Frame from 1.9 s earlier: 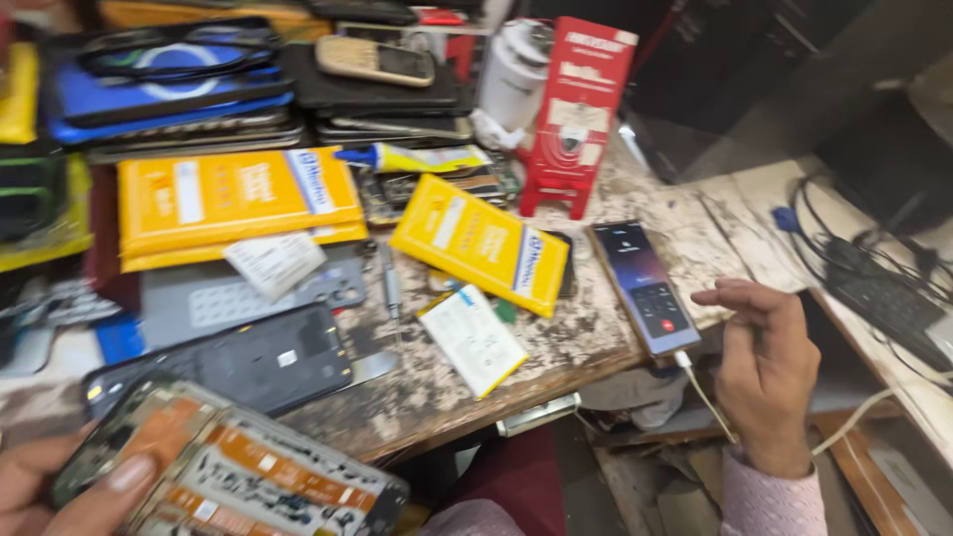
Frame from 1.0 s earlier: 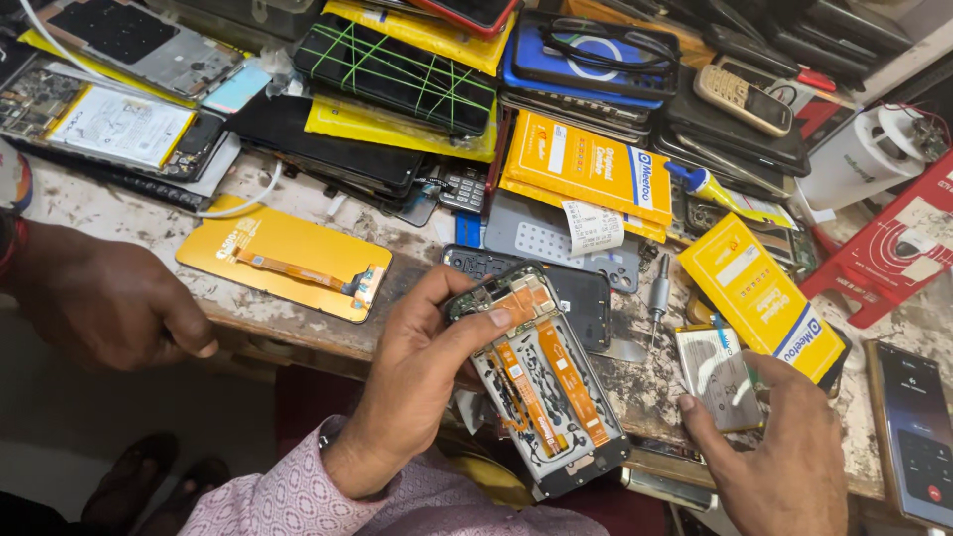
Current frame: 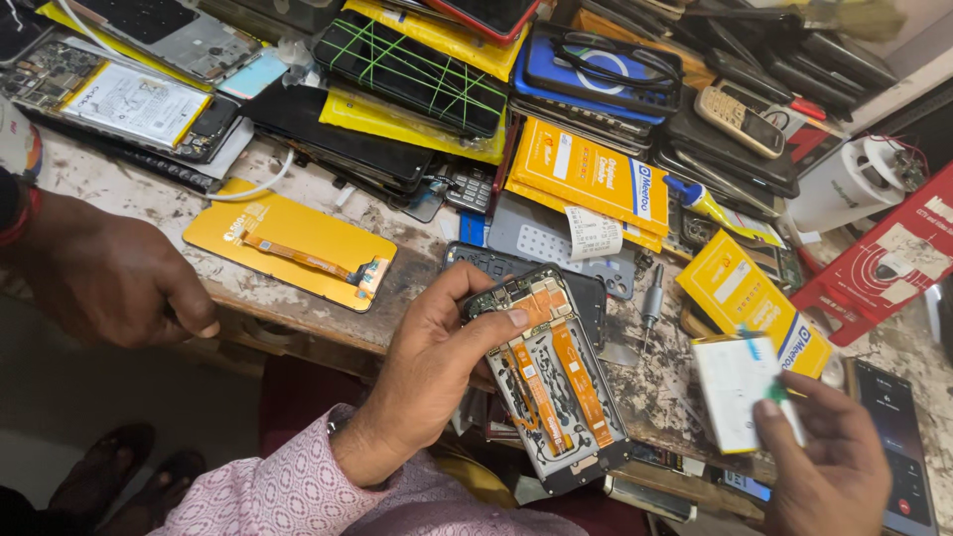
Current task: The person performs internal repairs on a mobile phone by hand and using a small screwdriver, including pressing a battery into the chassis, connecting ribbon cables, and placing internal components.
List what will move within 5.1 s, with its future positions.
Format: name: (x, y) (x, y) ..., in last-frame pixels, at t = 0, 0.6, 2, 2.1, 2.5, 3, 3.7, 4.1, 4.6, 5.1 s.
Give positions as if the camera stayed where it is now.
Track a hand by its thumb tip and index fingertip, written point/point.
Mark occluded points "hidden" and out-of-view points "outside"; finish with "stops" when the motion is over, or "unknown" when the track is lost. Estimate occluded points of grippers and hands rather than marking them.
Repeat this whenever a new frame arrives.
opened smartphone chassis: (546, 381) (546, 386) (566, 397) (572, 396) (569, 403) (569, 414) (560, 425) (566, 423) (573, 423) (579, 421)
white Vivo battery with pull tabs: (746, 393) (621, 436) (575, 418) (579, 417) (578, 424) (573, 434) (561, 449) (565, 447) stops
left hand: (516, 313)/(509, 310) (534, 328)/(525, 324) (544, 336)/(535, 332) (545, 335)/(538, 329) (548, 331)/(543, 328) (561, 344)/(553, 339) (563, 366)/(552, 359) (566, 388)/(569, 302) (565, 415)/(572, 386) (571, 423)/(570, 387)
right hand: (760, 405)/(791, 382) (646, 450)/(670, 423) (596, 415)/(637, 398) (597, 423)/(643, 398) (612, 449)/(637, 395) (606, 444)/(616, 395) (583, 446)/(594, 408) (585, 445)/(597, 410) (588, 445)/(604, 405) (614, 402)/(635, 351)

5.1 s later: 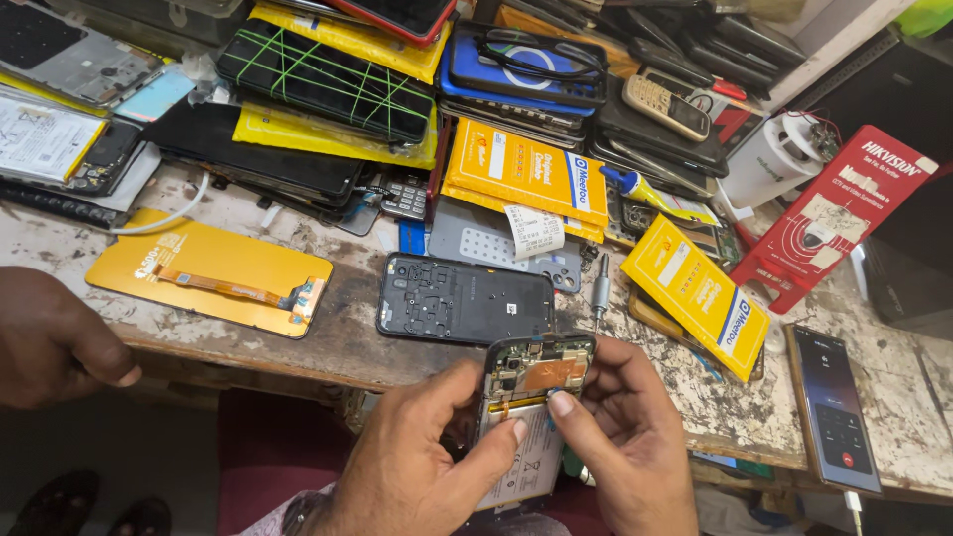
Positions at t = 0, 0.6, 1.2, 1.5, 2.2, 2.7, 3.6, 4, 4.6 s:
opened smartphone chassis: (526, 427) (521, 424) (522, 424) (518, 428) (517, 428) (509, 435) (491, 449) (380, 397) (370, 400)
white Vivo battery with pull tabs: (520, 453) (514, 450) (515, 452) (511, 456) (509, 457) (502, 465) (484, 472) (391, 422) (377, 417)
left hand: (513, 432)/(511, 395) (510, 433)/(505, 390) (510, 433)/(494, 402) (507, 431)/(510, 383) (507, 434)/(507, 389) (499, 441)/(508, 388) (475, 455)/(486, 408) (355, 389)/(359, 327) (346, 388)/(356, 339)
right hand: (560, 402)/(577, 348) (549, 397)/(567, 351) (551, 396)/(569, 352) (548, 395)/(562, 349) (545, 402)/(555, 364) (535, 413)/(531, 371) (508, 391)/(512, 376) (524, 328)/(527, 308) (407, 321)/(451, 277)

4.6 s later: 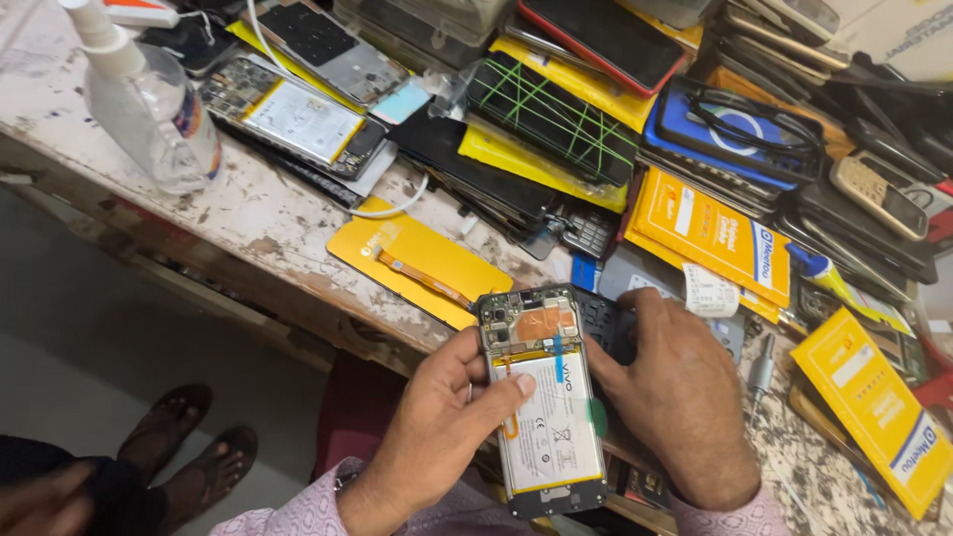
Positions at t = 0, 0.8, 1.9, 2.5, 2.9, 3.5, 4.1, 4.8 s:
opened smartphone chassis: (542, 402) (534, 406) (592, 445) (664, 483) (665, 456) (631, 459) (630, 463) (617, 467)
white Vivo battery with pull tabs: (546, 420) (537, 427) (586, 470) (656, 501) (662, 479) (620, 487) stops
black motherboard cover plate: (600, 323) (608, 317) (770, 360) (904, 413) (879, 500) (662, 399) (662, 398) (645, 405)
left hand: (524, 384)/(536, 340) (513, 387)/(523, 345) (583, 431)/(593, 383) (618, 475)/(639, 400) (649, 455)/(664, 387) (625, 456)/(644, 404) (625, 456)/(638, 400) (620, 423)/(633, 408)
right hand: (576, 336)/(627, 306) (592, 335)/(642, 272) (783, 400)/(772, 330) (899, 466)/(937, 421) (868, 516)/(919, 476) (667, 441)/(684, 401) (662, 447)/(677, 402) (699, 409)/(678, 402)

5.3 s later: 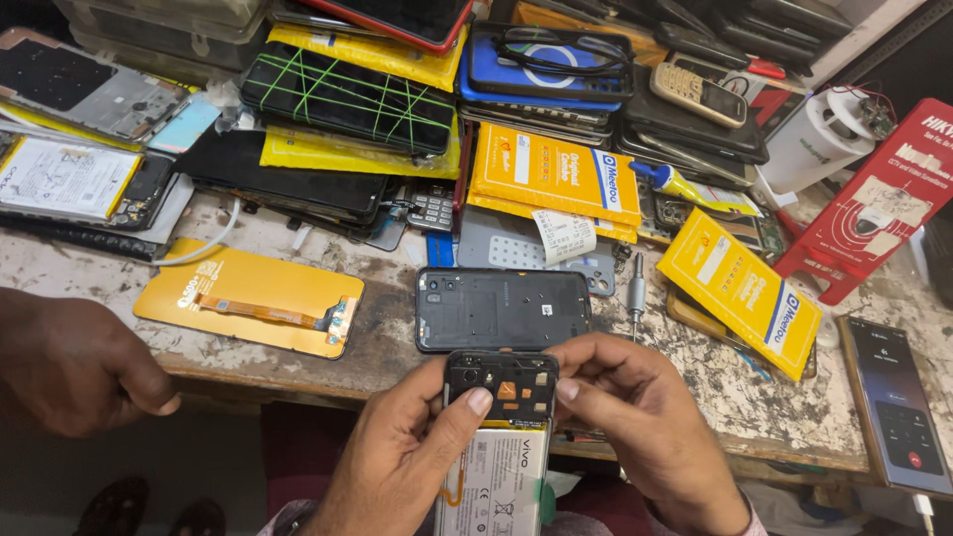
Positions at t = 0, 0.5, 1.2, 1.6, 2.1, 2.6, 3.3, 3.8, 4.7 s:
left hand: (479, 400)/(499, 387) (480, 403)/(497, 383) (492, 413)/(494, 406) (492, 417)/(496, 407) (485, 415)/(501, 375) (482, 422)/(480, 398) (482, 425)/(472, 395) (478, 430)/(470, 391) (467, 402)/(497, 360)
right hand: (566, 384)/(547, 373) (551, 385)/(542, 372) (532, 385)/(519, 367) (517, 379)/(507, 364) (507, 369)/(502, 365) (488, 388)/(482, 374) (487, 391)/(476, 374) (487, 388)/(481, 377) (526, 362)/(528, 305)

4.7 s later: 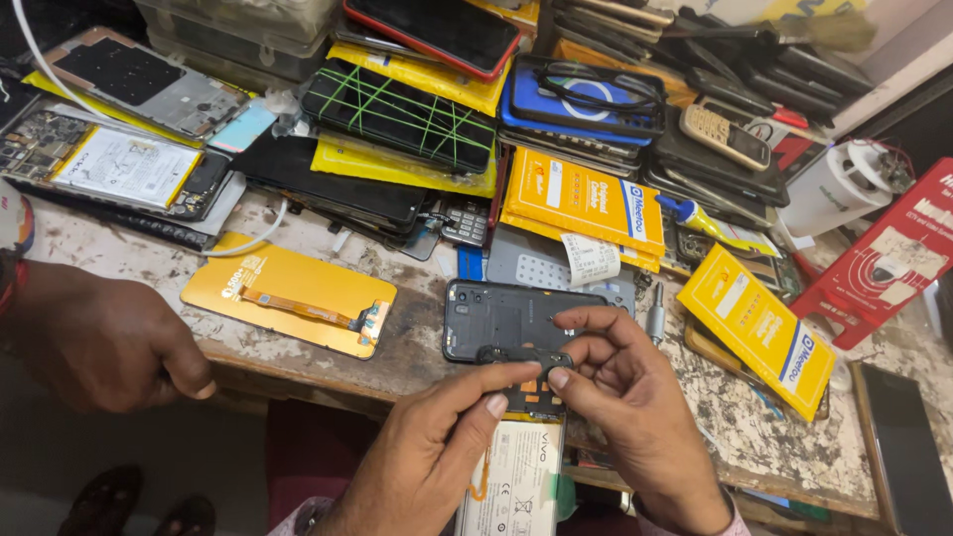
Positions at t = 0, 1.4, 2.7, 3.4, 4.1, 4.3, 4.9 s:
opened smartphone chassis: (514, 454) (525, 459) (502, 390) (510, 388) (509, 396) stops
white Vivo battery with pull tabs: (511, 479) (522, 485) (503, 407) (511, 401) (510, 413) stops
black motherboard cover plate: (523, 381) (531, 383) (497, 299) (505, 302) stops
small silver screwdriver: (657, 317) (657, 317) (671, 357) (661, 364) (620, 348) (617, 348) (617, 363)
left hand: (500, 405)/(530, 368) (526, 458)/(536, 381) (500, 370)/(498, 293) (517, 366)/(516, 297) (520, 349)/(530, 327) (512, 348)/(524, 339) (511, 348)/(523, 340)
right hand: (551, 373)/(555, 319) (554, 351)/(564, 322) (663, 363)/(727, 332) (645, 366)/(715, 350) (607, 358)/(674, 335) (602, 358)/(671, 334) (601, 368)/(677, 349)

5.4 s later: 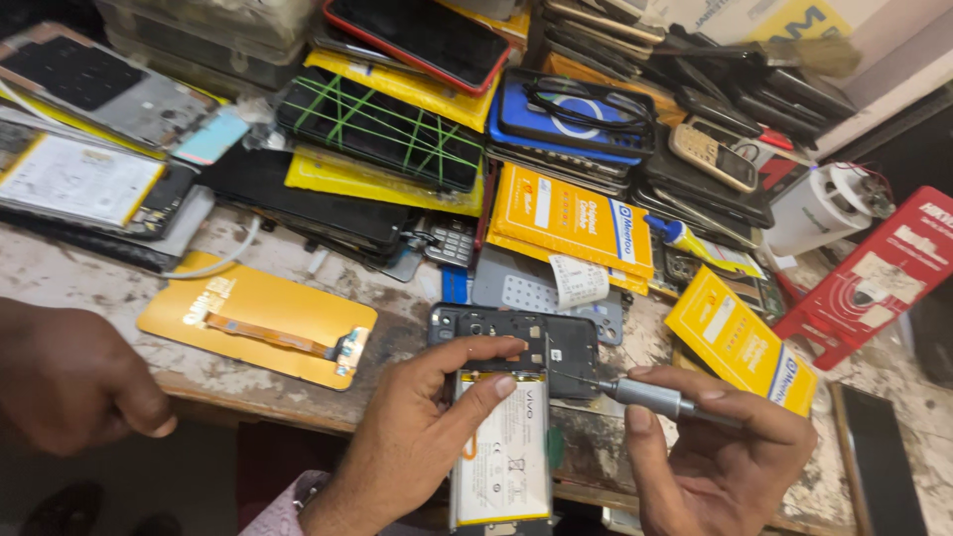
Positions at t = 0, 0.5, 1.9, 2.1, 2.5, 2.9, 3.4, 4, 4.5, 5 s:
small silver screwdriver: (651, 396) (627, 396) hidden hidden hidden hidden hidden hidden hidden (658, 350)
right hand: (641, 409)/(724, 398) (613, 412)/(677, 392) (613, 416)/(587, 353) (605, 417)/(587, 356) (591, 412)/(587, 358) (595, 406)/(592, 349) (602, 415)/(598, 365) (594, 415)/(597, 371) (598, 411)/(597, 372) (629, 360)/(644, 331)

